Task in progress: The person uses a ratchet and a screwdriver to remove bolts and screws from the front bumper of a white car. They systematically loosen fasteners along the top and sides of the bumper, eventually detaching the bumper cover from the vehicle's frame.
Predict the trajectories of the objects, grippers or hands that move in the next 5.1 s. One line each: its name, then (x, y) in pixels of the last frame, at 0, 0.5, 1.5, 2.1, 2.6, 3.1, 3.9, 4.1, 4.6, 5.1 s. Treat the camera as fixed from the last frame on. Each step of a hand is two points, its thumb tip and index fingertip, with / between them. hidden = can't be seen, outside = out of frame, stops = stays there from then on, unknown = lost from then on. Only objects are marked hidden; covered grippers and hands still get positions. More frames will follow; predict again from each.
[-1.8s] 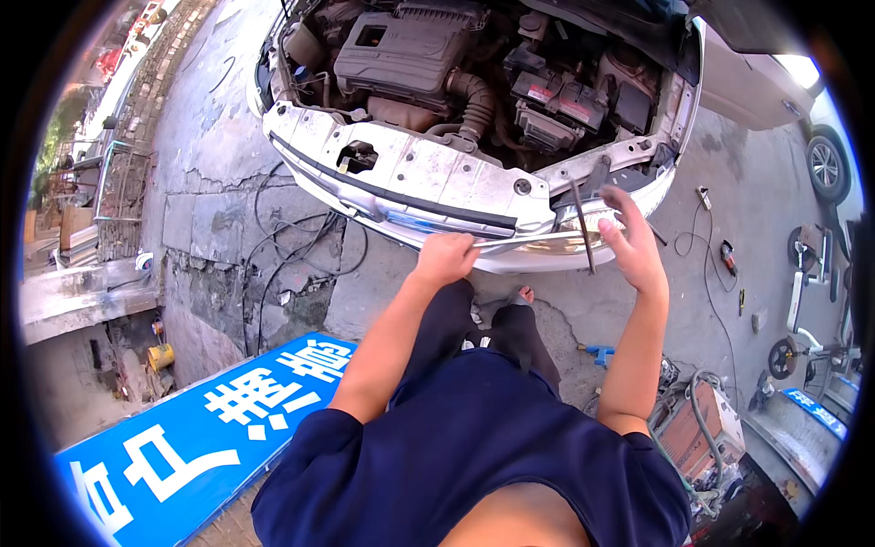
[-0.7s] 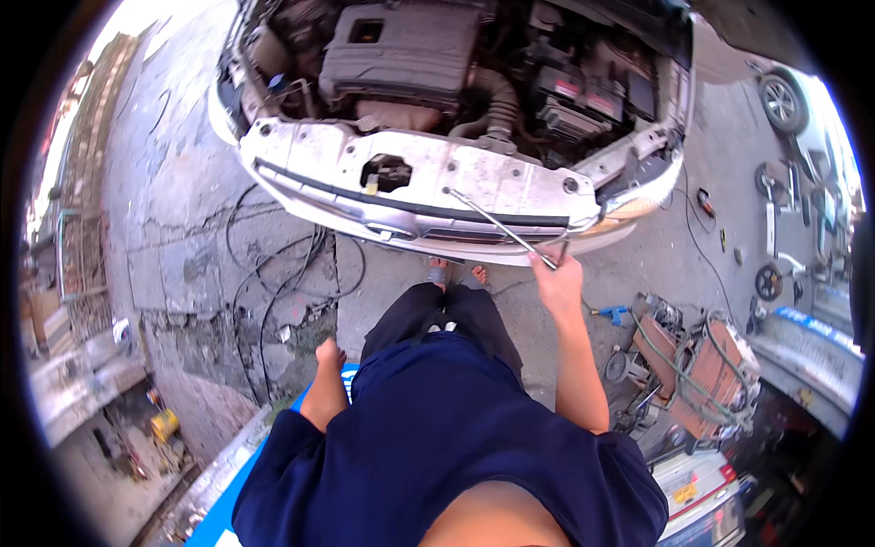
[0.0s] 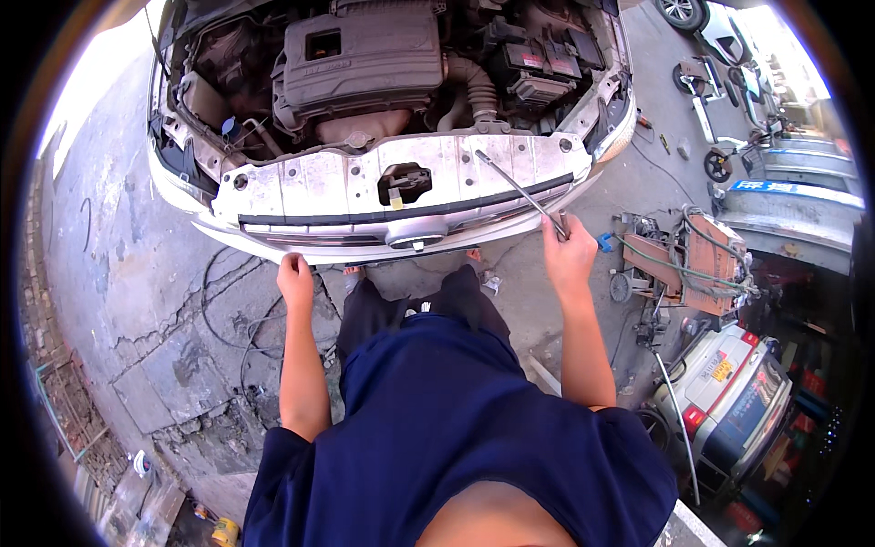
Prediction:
metal T-handle socket wrench: (528, 197) (485, 171) (516, 145) (513, 146) (511, 142) (514, 142) (520, 124) (548, 157) (529, 130) (512, 122)
left hand: (299, 257)/(298, 259) (302, 219)/(299, 225) (246, 315)/(247, 316) (248, 300)/(250, 302) (221, 252)/(225, 252) (249, 199)/(251, 196) (531, 148)/(511, 88) (550, 233)/(532, 164) (288, 397)/(283, 401) (274, 334)/(272, 334)
right hand: (547, 217)/(556, 218) (506, 176)/(525, 179) (542, 129)/(565, 132) (537, 130)/(560, 132) (531, 127)/(553, 126) (539, 119)/(542, 130) (498, 114)/(509, 118) (549, 124)/(536, 118) (524, 143)/(511, 141) (549, 104)/(543, 91)

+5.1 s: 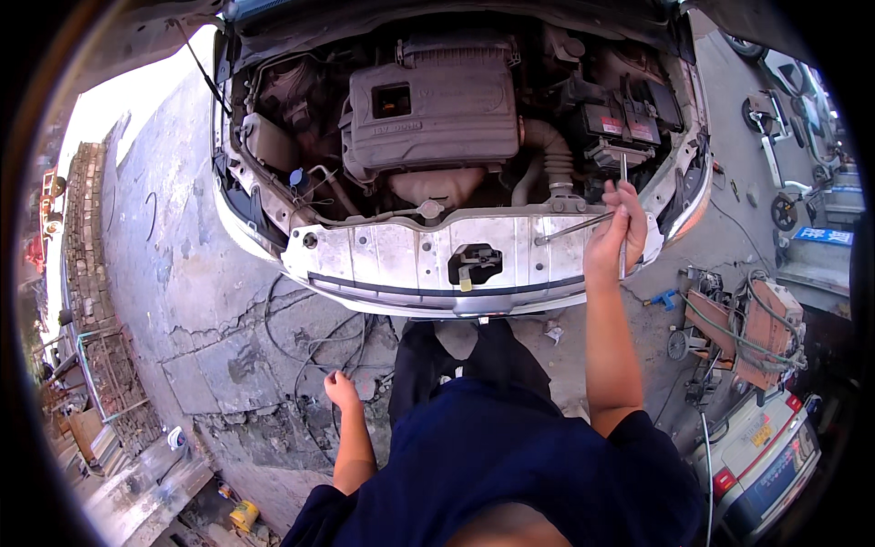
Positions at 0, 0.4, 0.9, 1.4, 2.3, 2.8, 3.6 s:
metal T-handle socket wrench: (585, 224) (579, 254) (564, 244) (574, 232) (587, 211) (579, 277) (533, 249)
left hand: (339, 371)/(337, 370) (324, 338)/(325, 336) (334, 379)/(336, 379) (340, 355)/(340, 352) (383, 383)/(384, 381) (390, 398)/(390, 397) (384, 417)/(379, 417)
right hand: (625, 205)/(620, 190) (607, 218)/(607, 206) (613, 238)/(613, 217) (582, 201)/(581, 197) (555, 192)/(554, 180) (549, 275)/(577, 287) (549, 257)/(537, 250)

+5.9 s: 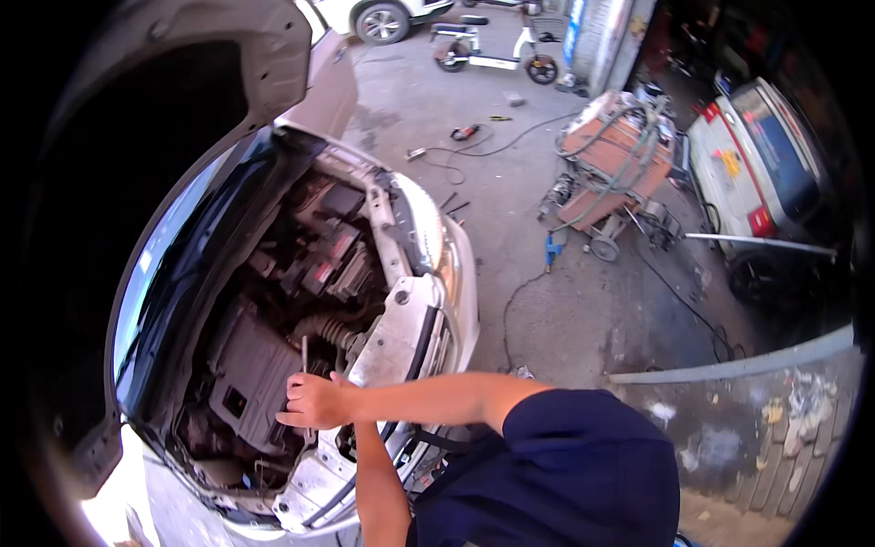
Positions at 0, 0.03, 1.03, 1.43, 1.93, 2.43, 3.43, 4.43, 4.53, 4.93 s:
metal T-handle socket wrench: (306, 386) (308, 373) (338, 406) (339, 367) (364, 376) (341, 352) (501, 249) (301, 455) (301, 458) (296, 434)
left hand: (354, 371)/(346, 370) (354, 374)/(346, 373) (363, 387)/(356, 385) (373, 376)/(367, 372) (380, 375)/(377, 374) (380, 379)/(376, 382) (263, 232)/(252, 233) outside outside outside
right hand: (307, 411)/(292, 410) (307, 407)/(294, 405) (316, 407)/(313, 416) (348, 405)/(337, 407) (345, 399)/(347, 398) (331, 340)/(319, 362) (519, 194)/(531, 217) (256, 435)/(279, 441) (257, 437)/(279, 443) (250, 395)/(264, 407)

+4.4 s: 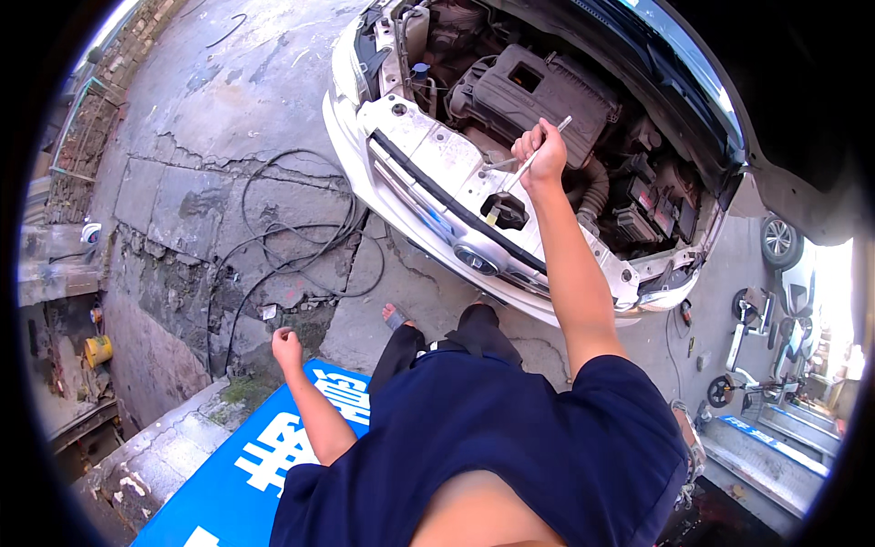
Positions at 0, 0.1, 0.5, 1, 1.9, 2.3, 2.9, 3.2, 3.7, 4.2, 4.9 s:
metal T-handle socket wrench: (521, 167) (512, 164) (519, 155) (524, 158) (516, 161) (510, 160) (503, 122) (521, 157) (489, 139) (508, 124) (490, 140)
left hand: (290, 333)/(288, 328) (282, 341)/(281, 337) (265, 269)/(264, 263) (306, 173)/(308, 164) (477, 67)/(492, 52) (566, 152)/(558, 160) (481, 133)/(487, 88) (328, 136)/(321, 113) (314, 199)/(317, 201) (279, 230)/(281, 233) (289, 226)/(293, 228)
right hand: (547, 121)/(542, 147) (539, 119)/(535, 144) (565, 113)/(559, 129) (574, 127)/(566, 144) (549, 143)/(545, 163) (508, 149)/(522, 162) (518, 105)/(502, 108) (534, 124)/(535, 122) (480, 108)/(478, 110) (519, 99)/(511, 95) (510, 126)/(501, 108)

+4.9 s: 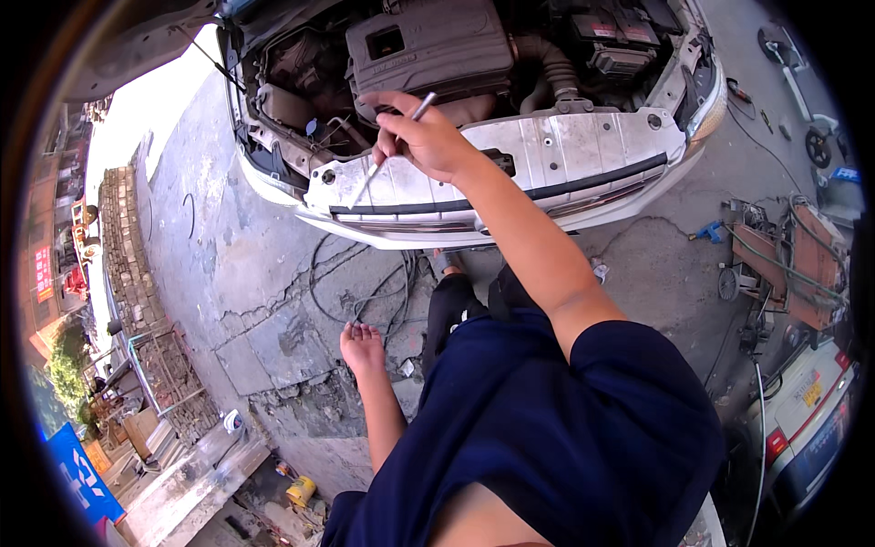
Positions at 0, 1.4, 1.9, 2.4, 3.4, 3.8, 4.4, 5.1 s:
metal T-handle socket wrench: (387, 153) (405, 149) (392, 136) (475, 107) (451, 148) (461, 116) (445, 117) (439, 122)
left hand: (346, 325)/(350, 324) (348, 344)/(351, 340) (407, 204)/(400, 186) (459, 160)/(462, 151) (458, 159)/(455, 147) (462, 156)/(462, 151) (458, 156)/(456, 151) (464, 160)/(460, 155)
right hand: (387, 124)/(364, 117) (372, 111)/(358, 123) (390, 89)/(374, 86) (457, 76)/(446, 64) (405, 119)/(410, 148) (450, 73)/(440, 91) (423, 88)/(422, 98) (440, 102)/(425, 136)

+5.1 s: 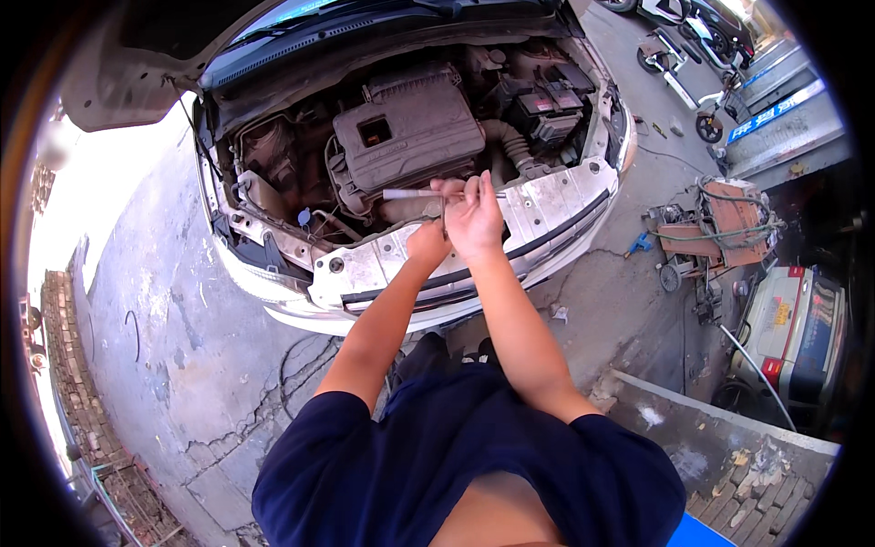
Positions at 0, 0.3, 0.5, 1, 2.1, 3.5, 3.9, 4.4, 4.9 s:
metal T-handle socket wrench: (444, 200) (514, 238) (597, 236) (676, 273) (486, 320) (357, 229) (341, 236) (288, 249) (329, 225)
left hand: (453, 236)/(445, 232) (446, 234)/(440, 231) (470, 180)/(464, 175) (497, 16)/(483, 12) (479, 301)/(466, 314) (354, 219)/(355, 236) (353, 235)/(354, 237) (321, 234)/(326, 234) (343, 226)/(349, 231)
right hand: (481, 174)/(471, 204) (554, 182)/(567, 223) (661, 218)/(661, 254) (705, 259)/(702, 278) (495, 330)/(504, 334) (350, 225)/(361, 225) (318, 226)/(321, 238) (233, 238)/(246, 237) (286, 200)/(292, 199)

